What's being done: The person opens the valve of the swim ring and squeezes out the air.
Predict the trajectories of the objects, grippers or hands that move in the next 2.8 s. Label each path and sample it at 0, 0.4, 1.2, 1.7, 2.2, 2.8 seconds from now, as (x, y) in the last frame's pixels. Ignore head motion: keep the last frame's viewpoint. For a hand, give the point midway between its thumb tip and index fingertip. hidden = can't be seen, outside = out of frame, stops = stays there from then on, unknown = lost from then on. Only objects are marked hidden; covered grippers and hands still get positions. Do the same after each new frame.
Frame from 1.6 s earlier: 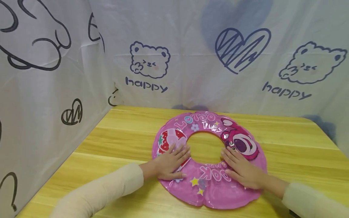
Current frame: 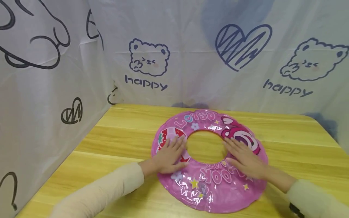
left hand: (186, 150) (173, 136) (178, 139) (187, 163) (187, 168) unknown
right hand: (221, 149) (232, 137) (231, 139) (216, 155) (213, 164) unknown

